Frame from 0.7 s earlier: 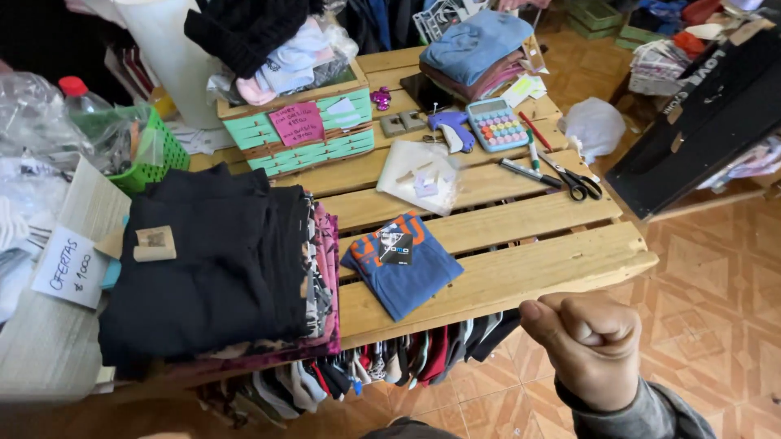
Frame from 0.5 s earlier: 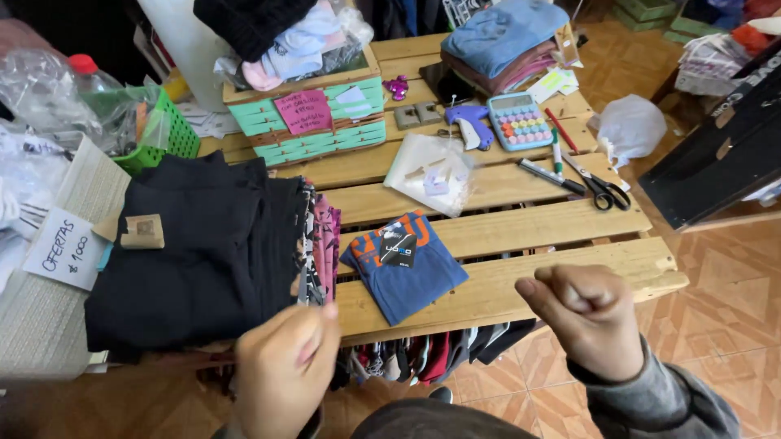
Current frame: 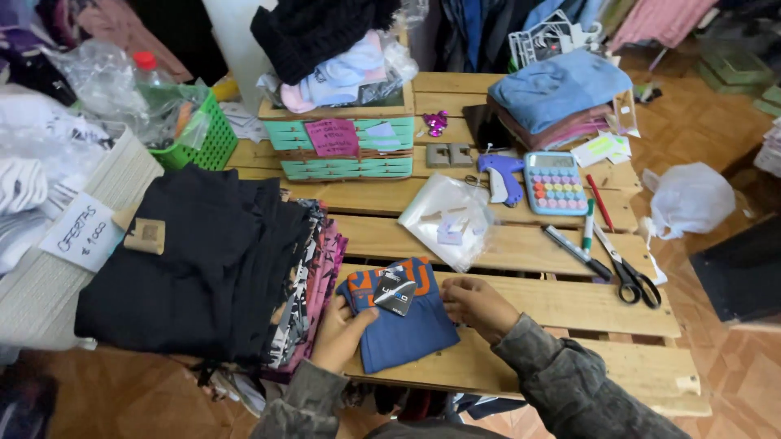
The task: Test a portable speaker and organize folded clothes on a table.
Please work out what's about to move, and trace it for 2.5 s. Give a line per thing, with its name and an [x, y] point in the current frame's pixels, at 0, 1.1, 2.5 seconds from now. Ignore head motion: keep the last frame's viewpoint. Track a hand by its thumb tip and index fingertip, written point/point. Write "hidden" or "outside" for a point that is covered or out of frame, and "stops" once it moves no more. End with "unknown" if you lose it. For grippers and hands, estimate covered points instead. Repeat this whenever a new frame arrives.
folded blue garment with orange waistband and black tag: [398, 315] outside hidden
left hand: [373, 311]/[366, 291] outside outside/[28, 326]
right hand: [450, 289]/[444, 287] [404, 292]/[397, 294] [481, 266]/[469, 266]

